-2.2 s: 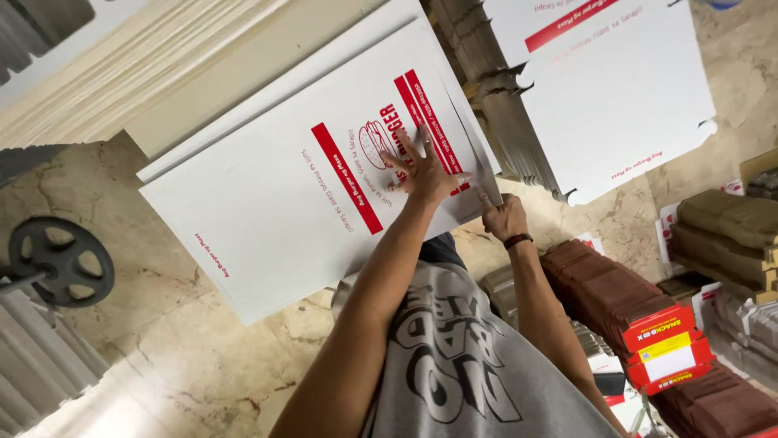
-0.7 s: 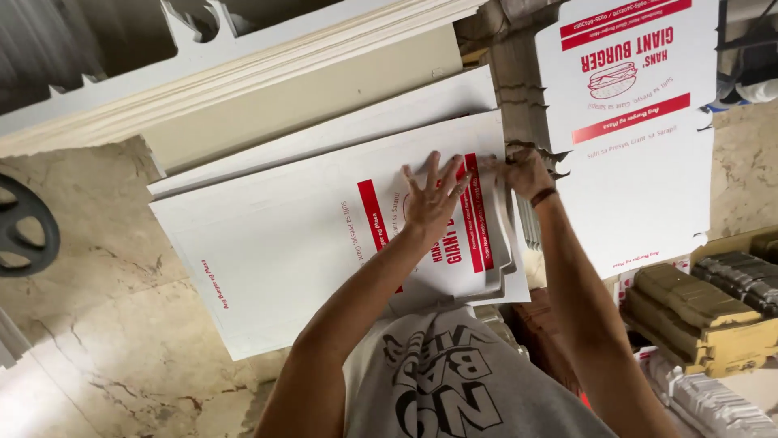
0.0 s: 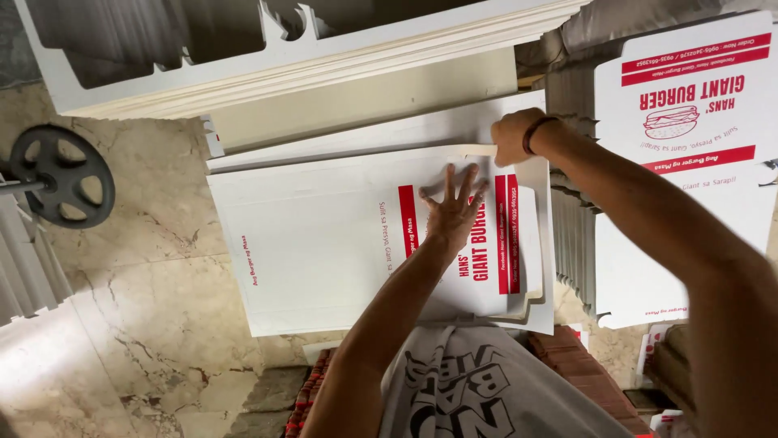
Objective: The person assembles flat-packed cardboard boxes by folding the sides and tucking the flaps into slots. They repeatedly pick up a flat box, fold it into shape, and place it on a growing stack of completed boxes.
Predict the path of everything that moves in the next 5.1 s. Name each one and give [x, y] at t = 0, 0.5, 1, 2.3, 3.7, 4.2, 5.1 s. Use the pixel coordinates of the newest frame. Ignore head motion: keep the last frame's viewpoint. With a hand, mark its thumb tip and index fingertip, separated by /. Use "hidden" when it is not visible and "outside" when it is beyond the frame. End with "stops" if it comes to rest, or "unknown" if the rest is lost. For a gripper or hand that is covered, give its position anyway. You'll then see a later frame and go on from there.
white printed burger box sheets: [379, 237] [379, 243] [389, 214] [399, 220] [398, 228] stops
left hand: [451, 232]/[484, 189] [446, 234]/[483, 187] [381, 303]/[419, 295] [420, 308]/[443, 291] [390, 296]/[429, 280] [404, 287]/[427, 282] [373, 293]/[406, 275]
right hand: [496, 170]/[502, 153] [518, 152]/[534, 123] [432, 300]/[429, 304] [418, 303]/[422, 301] [414, 306]/[410, 330] [409, 301]/[406, 323] [406, 322]/[419, 308]

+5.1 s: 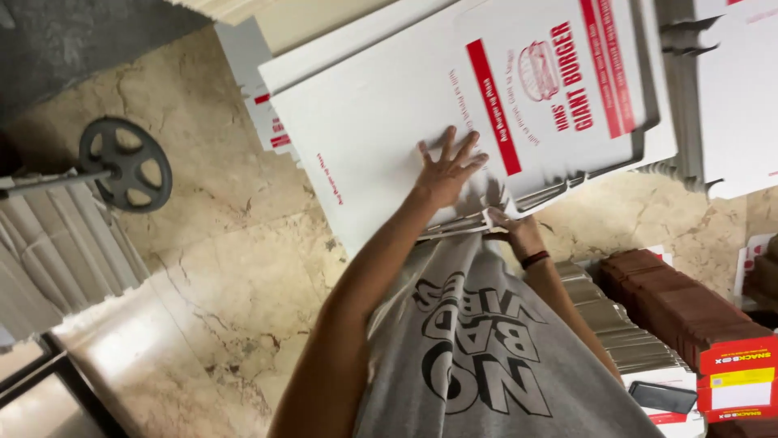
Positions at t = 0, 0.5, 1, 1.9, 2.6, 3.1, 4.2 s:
white printed burger box sheets: [472, 112] [475, 119] [478, 120] [469, 114] [481, 134] [311, 28] [427, 104]
left hand: [448, 187]/[482, 160] [358, 225]/[382, 202] [374, 206]/[388, 197] [387, 170]/[401, 138] [497, 54]/[489, 51] [172, 156]/[137, 120] [356, 207]/[366, 202]
right hand: [488, 213]/[497, 203] [517, 188]/[518, 206] [378, 251]/[383, 239] [398, 237]/[395, 238] [449, 225]/[448, 221] [551, 136]/[553, 136] outside

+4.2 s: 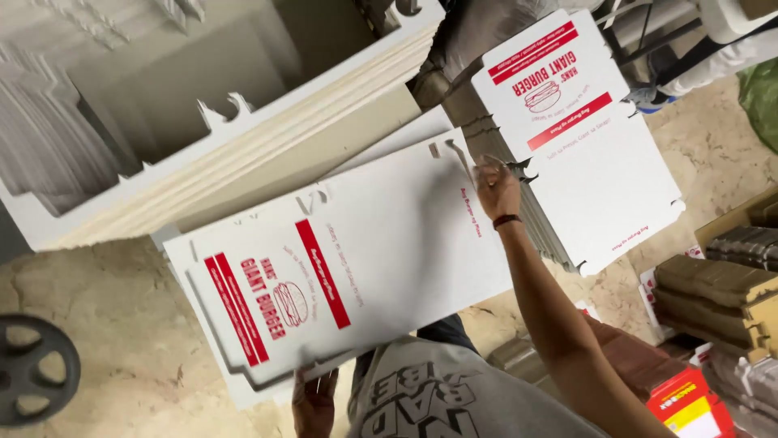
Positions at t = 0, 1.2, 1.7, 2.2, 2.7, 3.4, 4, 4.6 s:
white printed burger box sheets: [346, 265] [338, 255] [339, 250] [363, 244] [358, 250] [348, 243] [341, 250] [348, 241]
left hand: [301, 372]/[310, 361] [462, 221]/[452, 175] [474, 247]/[469, 207] [484, 255]/[474, 211] [491, 260]/[480, 217] [487, 253]/[481, 215] [477, 257]/[479, 220] [474, 254]/[485, 213]
right hand: [469, 168]/[470, 166] [464, 167]/[479, 169] [479, 214]/[493, 214] [488, 224]/[495, 221] [494, 260]/[501, 272] [502, 250]/[498, 265] [503, 253]/[497, 264] [496, 239]/[497, 258]

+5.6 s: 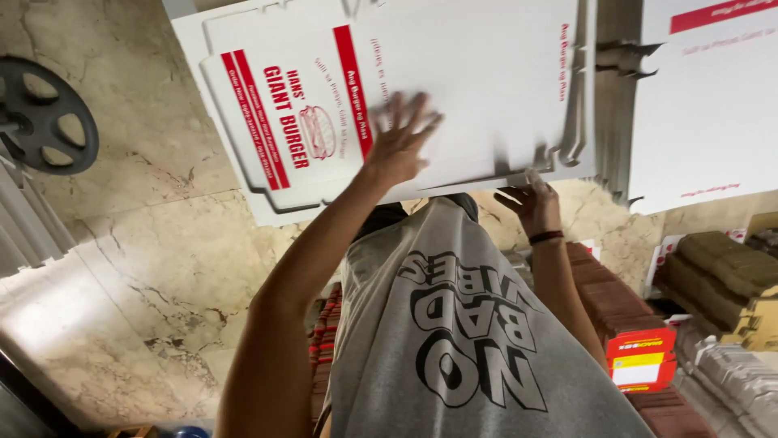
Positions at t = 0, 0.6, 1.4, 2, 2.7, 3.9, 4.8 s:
white printed burger box sheets: [389, 91] [383, 94] [388, 91] [385, 97] [384, 87] [404, 101] [395, 95]
left hand: [423, 162]/[445, 119] [396, 177]/[416, 126] [397, 182]/[417, 125] [403, 167]/[418, 103] [382, 160]/[406, 111] [217, 42]/[206, 9] [209, 29]/[206, 15]
right hand: [528, 171]/[525, 185] [404, 183]/[401, 209] [392, 178]/[395, 211] [418, 179]/[412, 202] [390, 180]/[401, 195] [559, 159]/[569, 159] [576, 143]/[590, 131]

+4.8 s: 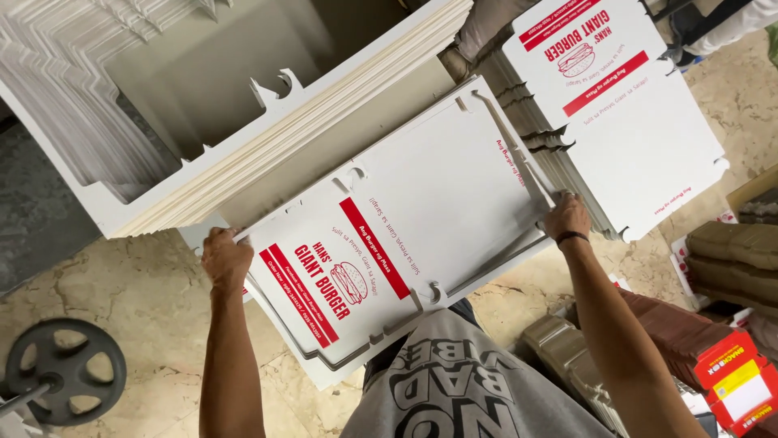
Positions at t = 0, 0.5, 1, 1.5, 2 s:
white printed burger box sheets: [399, 231] [400, 232] [400, 232] [402, 232] [420, 230]
white cardboard offcut frame: hidden hidden [405, 227] [408, 221] [422, 220]
left hand: [244, 241]/[239, 232] [255, 238]/[220, 224] [299, 340]/[297, 346] [295, 340]/[290, 340] [238, 360]/[228, 357]
right hand: [552, 209]/[557, 197] [534, 192]/[537, 170] [506, 149]/[523, 152] [521, 151]/[528, 138] [553, 111]/[551, 112]

